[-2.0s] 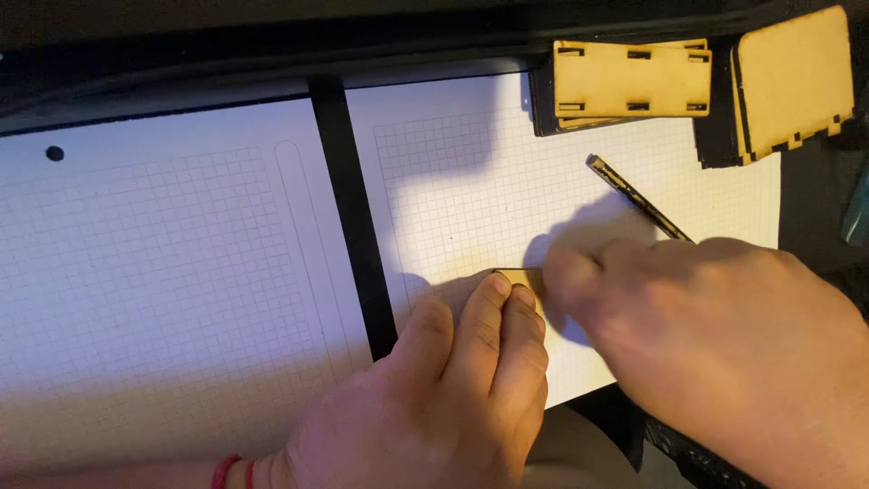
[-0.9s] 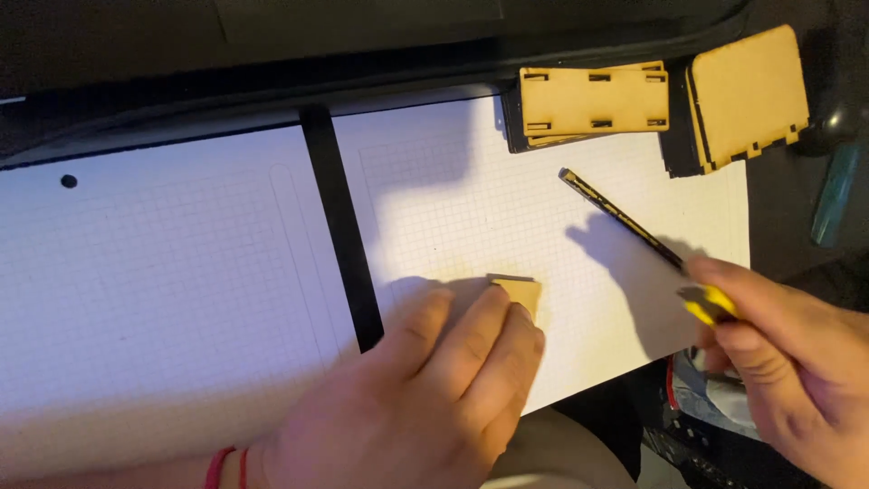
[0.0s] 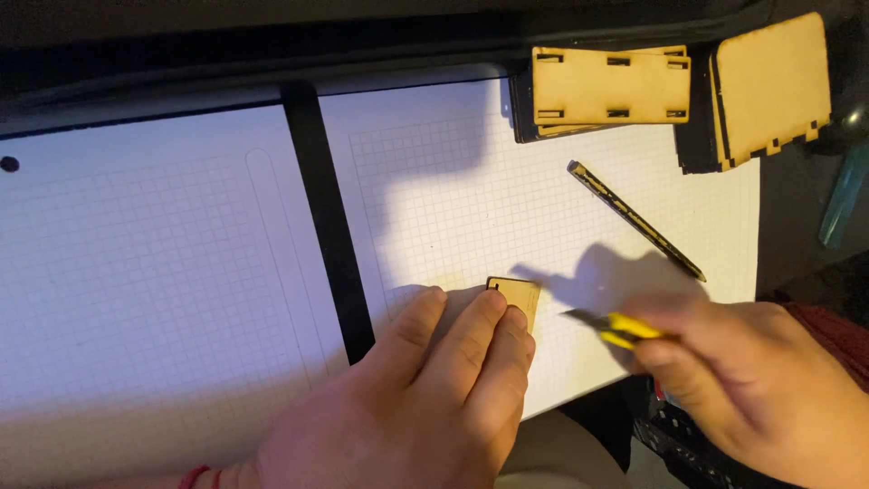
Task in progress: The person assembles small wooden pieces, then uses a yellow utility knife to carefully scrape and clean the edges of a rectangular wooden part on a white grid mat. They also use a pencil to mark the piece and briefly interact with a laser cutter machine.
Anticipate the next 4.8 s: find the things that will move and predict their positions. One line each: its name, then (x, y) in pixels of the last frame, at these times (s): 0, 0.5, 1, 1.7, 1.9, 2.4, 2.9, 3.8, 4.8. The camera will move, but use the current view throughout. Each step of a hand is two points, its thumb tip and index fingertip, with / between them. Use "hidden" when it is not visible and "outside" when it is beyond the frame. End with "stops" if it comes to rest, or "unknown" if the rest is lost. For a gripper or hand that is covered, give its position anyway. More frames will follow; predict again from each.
yellow utility knife: (635, 331) (638, 318) (640, 304) (642, 310) (646, 313) (633, 312) (681, 306) (632, 306) (637, 304)
left hand: (506, 351)/(507, 298) (498, 341)/(499, 298) (505, 353)/(513, 302) (497, 341)/(507, 298) (499, 345)/(513, 298) (498, 353)/(508, 304) (491, 355)/(509, 317) (501, 360)/(514, 308) (503, 384)/(515, 326)
right hand: (646, 357)/(615, 320) (664, 328)/(607, 292) (666, 314)/(587, 290) (662, 321)/(587, 297) (661, 317)/(576, 287) (649, 332)/(560, 291) (688, 323)/(607, 286) (674, 336)/(572, 292) (671, 339)/(575, 288)

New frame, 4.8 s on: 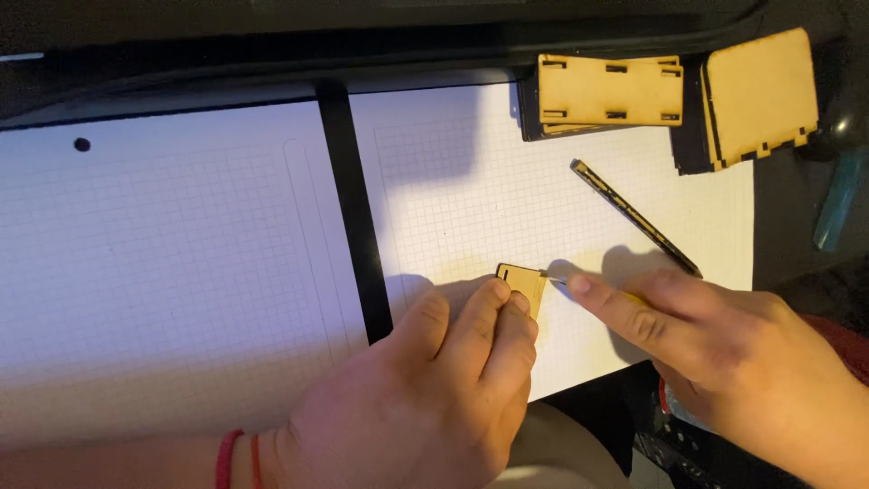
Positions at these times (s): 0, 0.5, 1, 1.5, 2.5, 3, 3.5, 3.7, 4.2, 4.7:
small slotted wooden panel: (524, 288) (540, 336) (574, 380) (551, 355) (538, 299) (537, 296) (535, 291) (531, 287) (541, 289) (540, 286)
yellow utility knife: (635, 297) (720, 208) (707, 206) (766, 234) (777, 260) stops
black pencil: (637, 219) (637, 219) (637, 219) (759, 229) (756, 283) (728, 286) (718, 278) (709, 285) (738, 266) (719, 279)
left hand: (508, 360)/(520, 310) (530, 413)/(540, 332) (563, 423)/(557, 367) (545, 382)/(551, 301) (563, 368)/(531, 307) (547, 350)/(519, 288) (541, 344)/(513, 283) (540, 340)/(516, 284) (542, 343)/(512, 280) (551, 338)/(518, 286)
right hand: (667, 331)/(576, 280) (738, 252)/(713, 208) (722, 270)/(722, 225) (768, 321)/(785, 262) (626, 315)/(624, 294) (602, 316)/(602, 299) (589, 304)/(596, 290) (576, 308)/(584, 298) (623, 288)/(621, 287) (600, 289)/(607, 287)

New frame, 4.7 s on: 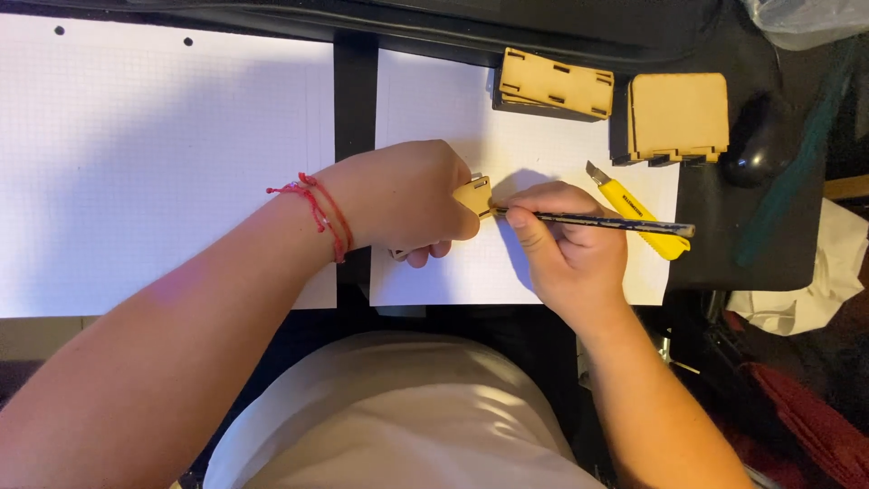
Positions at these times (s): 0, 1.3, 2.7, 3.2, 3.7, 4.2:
small slotted wooden panel: (471, 198) (533, 294) (553, 339) (560, 344) (578, 338) (580, 336)
yellow utility knife: (641, 216) (641, 218) (619, 412) (622, 419) (611, 412) (611, 465)
black pencil: (593, 220) (544, 219) stops
left hand: (467, 224)/(462, 206) (509, 339)/(514, 347) (566, 371)/(515, 371) (566, 380)/(521, 370) (571, 368)/(528, 364) (557, 364)/(529, 365)
right hand: (510, 208)/(516, 210) (641, 236)/(654, 206) (617, 392)/(593, 320) (621, 393)/(583, 315) (618, 397)/(595, 323) (608, 414)/(586, 343)

